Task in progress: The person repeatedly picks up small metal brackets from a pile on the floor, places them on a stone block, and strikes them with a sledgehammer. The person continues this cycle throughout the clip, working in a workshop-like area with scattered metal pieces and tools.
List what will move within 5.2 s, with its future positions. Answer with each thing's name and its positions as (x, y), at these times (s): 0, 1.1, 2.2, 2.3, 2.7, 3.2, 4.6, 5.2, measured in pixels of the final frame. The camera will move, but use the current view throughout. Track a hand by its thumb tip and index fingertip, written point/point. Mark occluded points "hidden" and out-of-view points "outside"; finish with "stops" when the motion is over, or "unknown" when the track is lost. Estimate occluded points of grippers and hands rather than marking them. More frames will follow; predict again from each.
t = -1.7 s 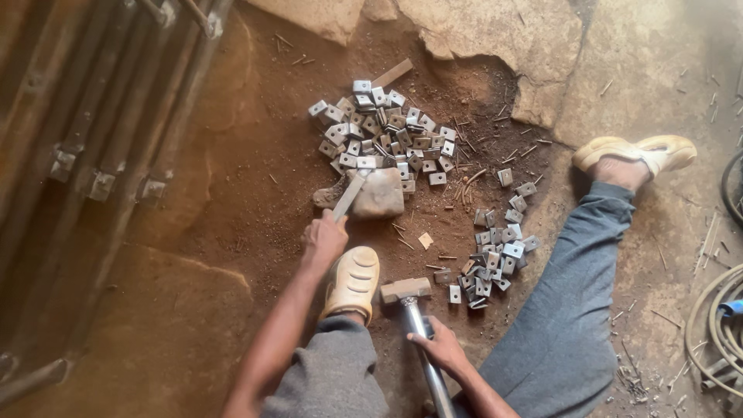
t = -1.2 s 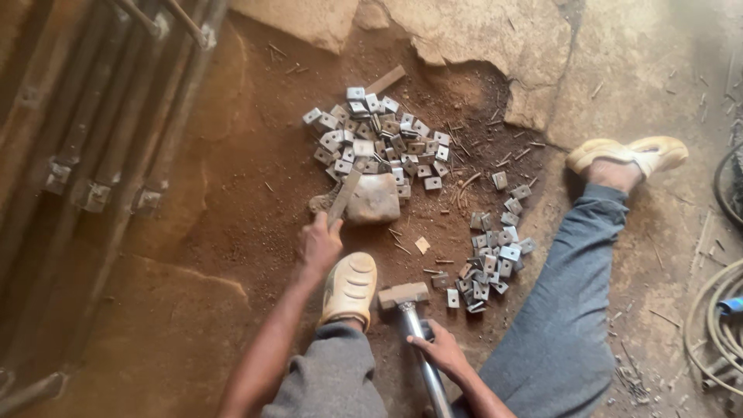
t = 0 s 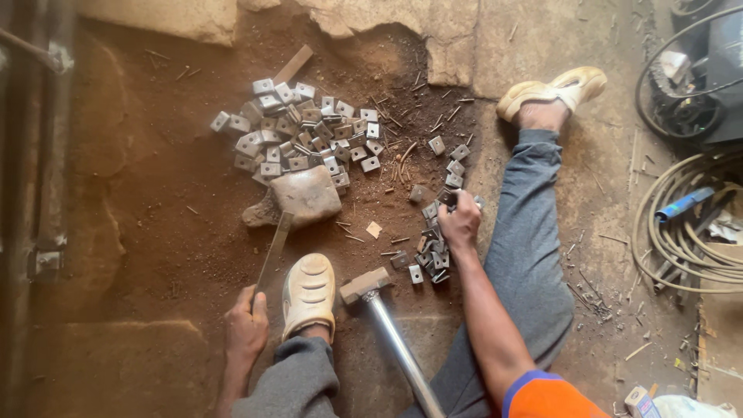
sledgehammer with steel handle: (384, 322) (384, 322) (384, 322) (384, 322) (381, 314) (443, 217) (372, 170) (364, 175)
flat metal bar: (274, 252) (286, 230) (293, 217) stops
small metal bracket: (448, 200) (313, 196) stops
left hand: (262, 294)/(258, 284) (264, 245)/(262, 261) (277, 224)/(261, 239) (277, 224)/(262, 240) (279, 225)/(265, 242) (282, 225)/(268, 242) (285, 222)/(271, 239) (283, 223)/(274, 243)
right hand: (449, 203)/(450, 196) (319, 199)/(313, 186) (347, 238)/(352, 210) (363, 265)/(371, 234) (386, 328)/(383, 325) (424, 246)/(432, 240) (372, 198)/(385, 178) (367, 198)/(377, 186)

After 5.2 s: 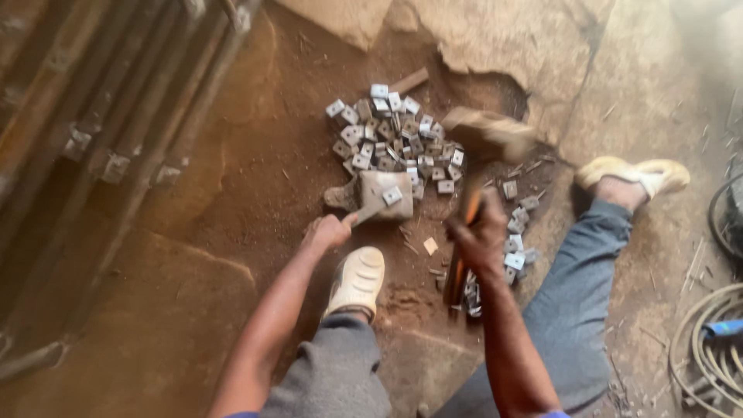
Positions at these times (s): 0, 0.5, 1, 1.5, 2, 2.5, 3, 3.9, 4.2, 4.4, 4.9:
sledgehammer with steel handle: (474, 188) (446, 195) (427, 220) (418, 220) (448, 203) (420, 330) (426, 337) stops
flat metal bar: (367, 210) (367, 204) (368, 210) (369, 211) (369, 210) (378, 194) (367, 198) (354, 225) (350, 222) (362, 215) (364, 207)
small metal bracket: (392, 195) (391, 188) (391, 196) (391, 197) (392, 194) (404, 171) (402, 144) stops
small metal bracket: hidden hidden hidden hidden hidden hidden hidden (407, 204) (395, 194) stops
left hand: (354, 213)/(336, 228) (357, 213)/(337, 226) (356, 214)/(335, 224) (356, 212)/(337, 226) (356, 214)/(338, 227) (361, 220)/(355, 220) (350, 226)/(347, 225) (328, 252)/(331, 252) (324, 237)/(322, 248) (335, 225)/(331, 240) (347, 207)/(329, 222)
right hand: (451, 213)/(465, 205) (434, 223)/(444, 214) (425, 240)/(429, 223) (420, 234)/(427, 222) (429, 214)/(442, 210) (415, 358)/(424, 343) (430, 315)/(449, 303) (402, 206)/(407, 200) (397, 198)/(397, 192) (393, 192)/(390, 191) (390, 192)/(384, 192)

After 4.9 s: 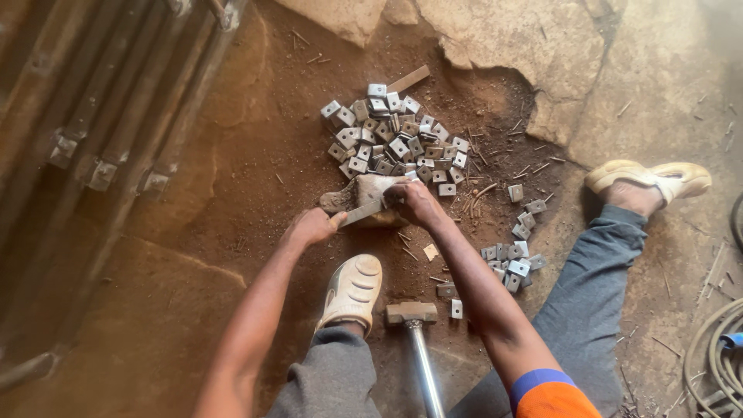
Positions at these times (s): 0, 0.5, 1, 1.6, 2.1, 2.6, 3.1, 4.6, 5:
sledgehammer with steel handle: (419, 346) (420, 341) (478, 271) (441, 220) (462, 222) (517, 205) (488, 195) (418, 349) (425, 351)
small metal bracket: (392, 199) (392, 197) (389, 201) (393, 204) (394, 198) (393, 198) (393, 194) (393, 180) hidden
left hand: (345, 214)/(327, 227) (349, 217)/(331, 231) (349, 222)/(331, 235) (352, 219)/(334, 232) (353, 219)/(336, 232) (353, 219)/(334, 232) (353, 215)/(335, 228) (346, 236)/(343, 231) (341, 231)/(336, 237)
right hand: (389, 197)/(383, 197) (406, 357)/(413, 356) (463, 292)/(465, 293) (427, 231)/(442, 213) (436, 219)/(450, 205) (464, 209)/(485, 203) (458, 208)/(481, 203) (417, 363)/(436, 337) (425, 348)/(444, 323)

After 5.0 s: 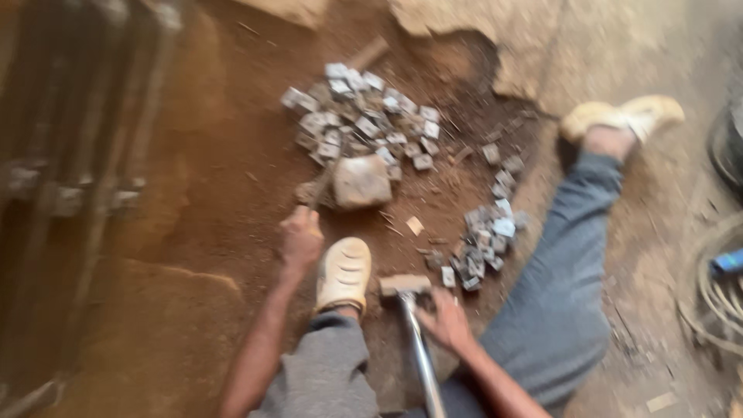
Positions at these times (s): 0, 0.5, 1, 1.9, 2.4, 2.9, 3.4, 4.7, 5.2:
sledgehammer with steel handle: (412, 322) (412, 322) (412, 322) (412, 322) (412, 322) (412, 322) (412, 299) (435, 172) (473, 143)
flat metal bar: (318, 189) (314, 205) (319, 211) (321, 195) (336, 192) (339, 190) (337, 190) (338, 185) (339, 183)
small metal bracket: hidden (436, 256) (383, 181) (367, 162) (363, 174) (362, 173) (361, 171) stops
left hand: (312, 214)/(309, 221) (298, 240)/(308, 236) (295, 245)/(299, 237) (298, 216)/(299, 225) (316, 196)/(307, 218) (321, 196)/(302, 209) (321, 195)/(303, 206) stops
right hand: (415, 313)/(430, 287) (432, 264)/(441, 260) (387, 195)/(384, 189) (367, 166)/(367, 157) (367, 180)/(359, 173) (393, 202)/(394, 188) (407, 316)/(408, 309) (415, 176)/(424, 172) (429, 170)/(440, 172)

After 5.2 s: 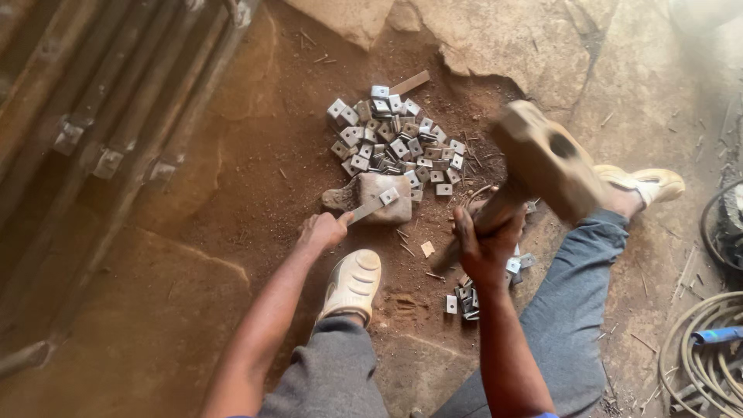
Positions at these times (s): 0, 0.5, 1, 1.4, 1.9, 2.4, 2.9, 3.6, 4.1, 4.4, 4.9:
sledgehammer with steel handle: (511, 197) (469, 191) (426, 203) (406, 223) (416, 222) (414, 336) (424, 345) stops
flat metal bar: (366, 209) (362, 209) (357, 205) (357, 212) (363, 209) (368, 205) (352, 203) (347, 221) (342, 223) stops
small metal bracket: (389, 196) (385, 195) (383, 190) (384, 193) (385, 197) (382, 176) hidden hidden hidden hidden hidden
small metal bracket: hidden hidden hidden hidden hidden hidden hidden hidden (513, 236) (490, 219) (400, 203)
left hand: (350, 213)/(331, 224) (348, 213)/(327, 224) (348, 211)/(329, 225) (350, 209)/(330, 222) (350, 212)/(329, 225) (358, 227)/(359, 242) (349, 226)/(354, 230) (331, 246)/(324, 258) (328, 249)/(320, 259) (329, 247)/(322, 255) (324, 249)/(315, 258)
right hand: (462, 213)/(472, 217) (448, 220)/(462, 212) (421, 236)/(428, 221) (413, 237)/(417, 223) (405, 241)/(414, 228) (411, 367)/(420, 337) (425, 331)/(443, 315) (514, 255)/(520, 257) (503, 236)/(517, 231) (487, 213)/(488, 221) (397, 207)/(403, 189)

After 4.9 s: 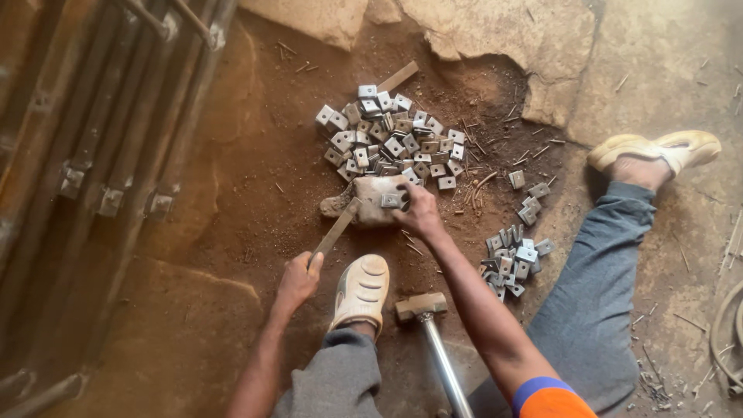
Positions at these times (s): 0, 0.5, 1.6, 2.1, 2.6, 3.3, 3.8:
sledgehammer with steel handle: (434, 338) (434, 338) (434, 338) (429, 336) (675, 239) (515, 164) (439, 196)
flat metal bar: (337, 229) (344, 219) (362, 213) stops
left hand: (321, 255)/(314, 265) (328, 239)/(322, 256) (345, 218)/(327, 233) (347, 217)/(328, 230) (345, 216)/(326, 227) stops
right hand: (390, 204)/(394, 185) (402, 197)/(396, 191) (391, 208)/(386, 181) (424, 349)/(420, 347) (523, 250)/(536, 242) (471, 193)/(488, 185) (429, 225)/(446, 201)

